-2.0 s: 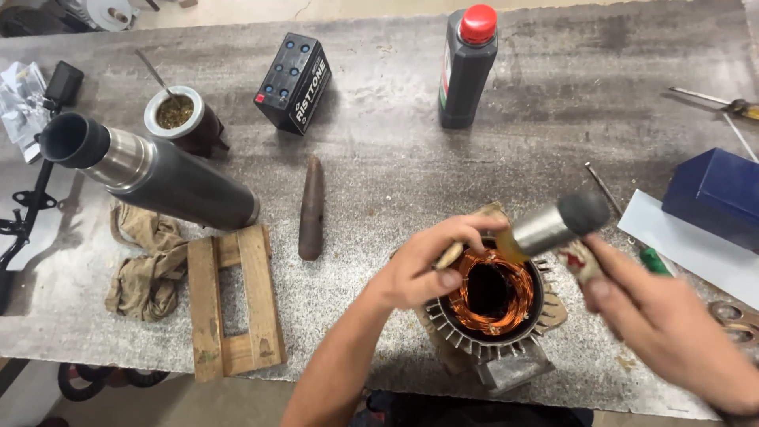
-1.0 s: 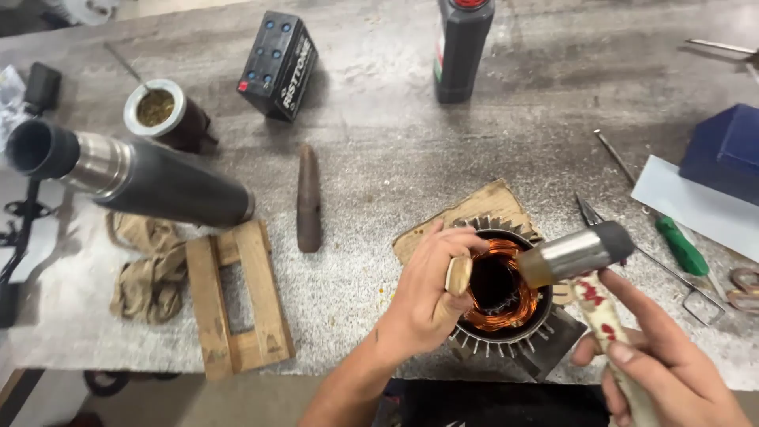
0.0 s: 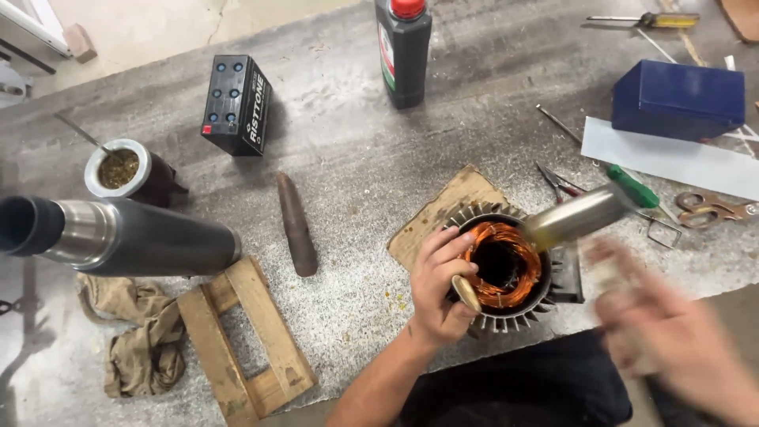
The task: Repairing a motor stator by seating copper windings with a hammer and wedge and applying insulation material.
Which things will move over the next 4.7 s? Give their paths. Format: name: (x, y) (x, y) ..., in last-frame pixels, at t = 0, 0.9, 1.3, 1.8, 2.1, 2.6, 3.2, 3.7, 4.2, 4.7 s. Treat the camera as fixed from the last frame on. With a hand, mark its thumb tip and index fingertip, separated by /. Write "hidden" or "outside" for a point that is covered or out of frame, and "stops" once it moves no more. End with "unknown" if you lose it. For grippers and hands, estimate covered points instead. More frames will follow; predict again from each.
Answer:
soft-faced mallet with white and black handle: (605, 255) (577, 251) (532, 275) (565, 256) (590, 264) (583, 278) (585, 242) (550, 273) (540, 265) (570, 257)
flat pale wooden wedge: (465, 293) (467, 290) (473, 279) (479, 259) (493, 275) (497, 285) (484, 298) (478, 297) (458, 250) (467, 236)
finned motor stator with copper windings: (498, 270) (509, 272) (511, 268) (522, 266) (528, 268) (547, 278) (534, 278) (522, 275) (525, 260) (526, 267)
left hand: (470, 300)/(476, 270) (478, 303)/(480, 268) (479, 296)/(484, 259) (483, 284)/(491, 254) (509, 308)/(510, 238) (519, 290)/(512, 263) (506, 307)/(491, 280) (498, 307)/(485, 277) (479, 261)/(472, 221) (494, 254)/(487, 229)
right hand: (614, 307)/(610, 242) (592, 309)/(578, 246) (571, 314)/(552, 260) (588, 305)/(574, 241) (611, 307)/(599, 243) (607, 322)/(587, 254) (605, 293)/(588, 224) (584, 312)/(554, 247) (570, 303)/(546, 237) (586, 301)/(580, 233)

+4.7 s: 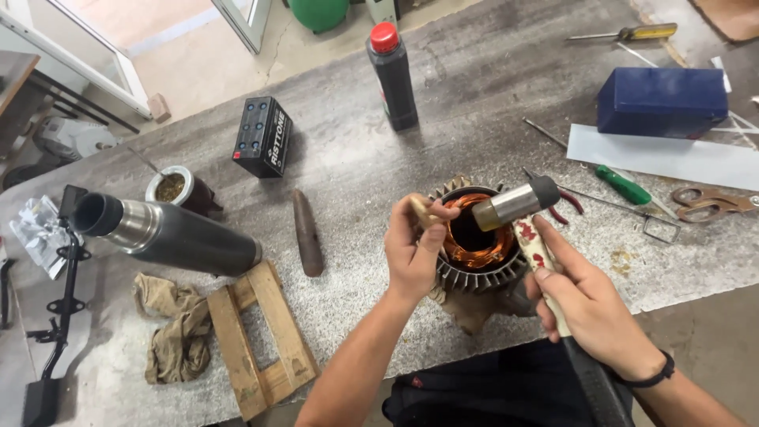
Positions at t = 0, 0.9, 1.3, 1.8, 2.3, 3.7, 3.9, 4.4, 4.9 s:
soft-faced mallet with white and black handle: (528, 234) (506, 242) (511, 223) (503, 230) (533, 222) (493, 226) (519, 224) (533, 212) (494, 234)
flat pale wooden wedge: (421, 211) (427, 243) (417, 208) (414, 201) (432, 224) (413, 198) (424, 198) (423, 215) (417, 225)
finned motor stator with copper windings: (474, 236) (477, 235) (473, 226) (469, 224) (480, 228) (470, 219) (475, 225) (475, 219) (472, 218)
left hand: (444, 225)/(440, 206) (446, 247)/(444, 222) (422, 222)/(428, 194) (422, 217)/(431, 190) (443, 231)/(438, 202) (420, 211)/(428, 184) (432, 210)/(439, 181) (437, 228)/(433, 202) (435, 232)/(431, 209)
right hand: (543, 272)/(537, 212) (542, 273)/(509, 218) (532, 264)/(514, 206) (524, 268)/(510, 212) (552, 260)/(535, 202) (518, 264)/(503, 206) (535, 259)/(525, 200) (551, 252)/(534, 193) (522, 268)/(503, 213)

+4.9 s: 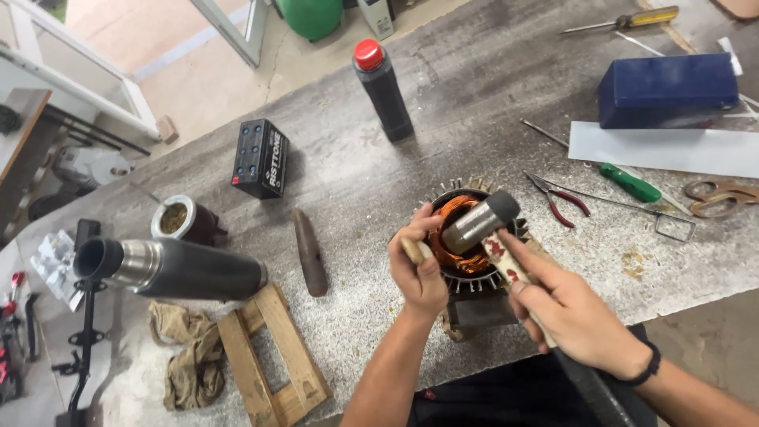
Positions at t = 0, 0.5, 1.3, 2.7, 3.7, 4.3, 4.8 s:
soft-faced mallet with white and black handle: (496, 250) (505, 246) (541, 226) (526, 216) (504, 233) (502, 225) (522, 223)
flat pale wooden wedge: (414, 250) (415, 228) (421, 215) (423, 225) (433, 233) (424, 218) (427, 203)
finned motor stator with copper windings: (470, 240) (468, 233) (474, 210) (466, 217) (470, 213) (473, 213) (479, 214)
left hand: (432, 258)/(428, 232) (422, 241)/(425, 215) (428, 224)/(433, 201) (432, 233)/(434, 209) (447, 241)/(444, 221) (431, 229)/(439, 208) (442, 211)/(439, 198)
right hand: (527, 286)/(504, 227) (535, 271)/(518, 209) (561, 264)/(550, 209) (549, 257)/(530, 199) (537, 263)/(514, 211) (530, 260)/(510, 207) (545, 258)/(526, 204)

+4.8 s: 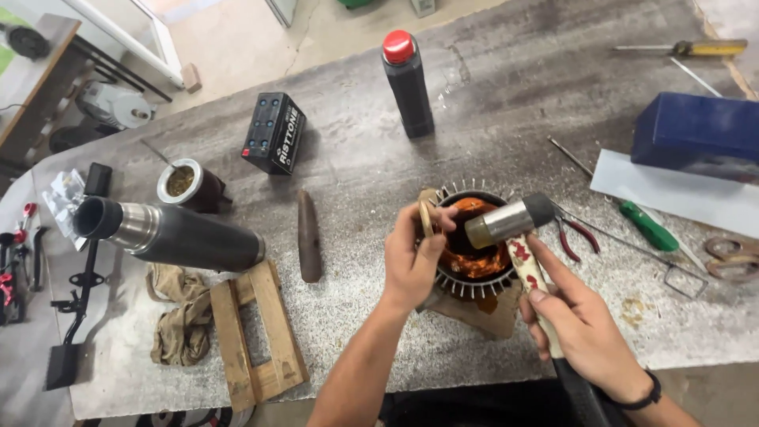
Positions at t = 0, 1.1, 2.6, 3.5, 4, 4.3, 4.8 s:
soft-faced mallet with white and black handle: (521, 253) (549, 229) (475, 201) stops
flat pale wooden wedge: (426, 219) (446, 261) (427, 270) (432, 263) (435, 259) (520, 219) (523, 265)
left hand: (438, 231)/(440, 215) (420, 255)/(453, 247) (421, 239)/(451, 236) (424, 240)/(451, 236) stops
right hand: (536, 294)/(529, 234) (551, 254)/(560, 225) (504, 250)/(473, 282) (441, 269)/(444, 299) (484, 237)/(487, 283) (503, 227)/(510, 271) (488, 275)/(495, 303)

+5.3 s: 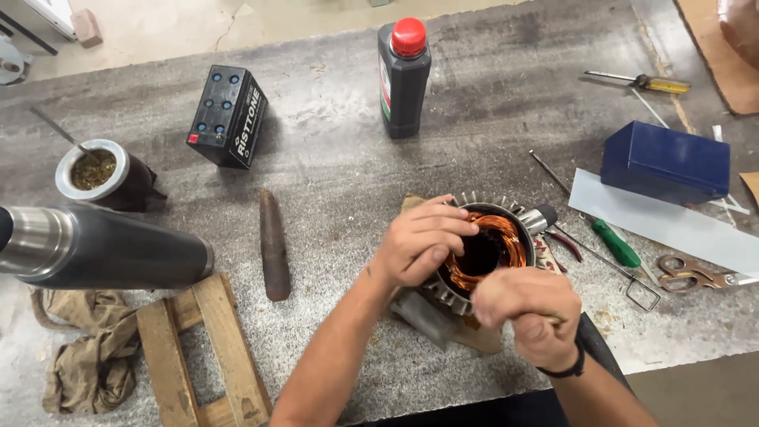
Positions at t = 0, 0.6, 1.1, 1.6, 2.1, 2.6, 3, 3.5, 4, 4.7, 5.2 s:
soft-faced mallet with white and black handle: (544, 249) (543, 250) (562, 240) (532, 253) (541, 239) (548, 246) (592, 248) (582, 288) (584, 300) (578, 289) (578, 289)
flat pale wooden wedge: (553, 320) (516, 328) (492, 333) (498, 339) (503, 336) (504, 333) (489, 330) (356, 253) (339, 274) stops
left hand: (446, 252)/(463, 253) (552, 338)/(559, 330) (520, 333)/(509, 325) (522, 347)/(514, 335) (525, 345)/(514, 327) (522, 340)/(516, 324) (500, 323)/(506, 314) (388, 246)/(368, 224) (484, 241)/(462, 192) (477, 231)/(467, 196) (484, 230)/(466, 204)
right hand: (527, 326)/(488, 324) (547, 291)/(562, 278) (576, 292)/(577, 229) (579, 283)/(542, 249) (565, 288)/(544, 233) (565, 301)/(545, 245) (594, 303)/(597, 246) (576, 327)/(587, 287) (561, 276)/(560, 244) (470, 221)/(466, 195) (474, 220)/(465, 193)

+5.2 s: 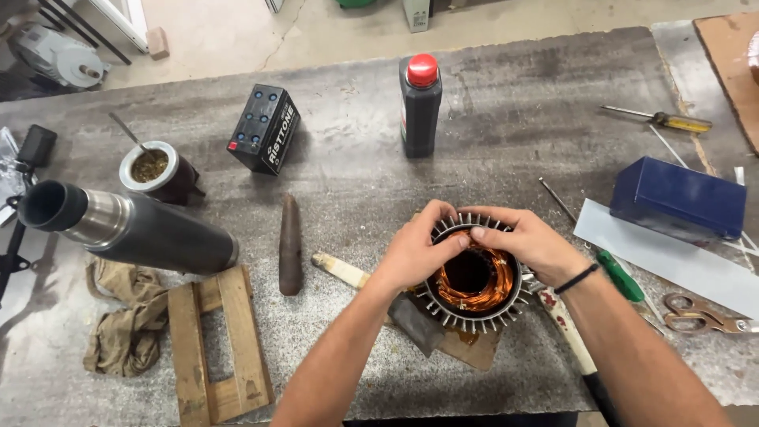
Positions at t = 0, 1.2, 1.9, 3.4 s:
finned motor stator with copper windings: (471, 273) (472, 280) (471, 277) (495, 326)
left hand: (471, 243)/(459, 220) (463, 246)/(465, 230) (456, 256)/(461, 234) (472, 303)/(498, 271)
right hand: (462, 233)/(460, 210) (481, 251)/(486, 235) (474, 254)/(474, 235) (570, 323)/(542, 278)

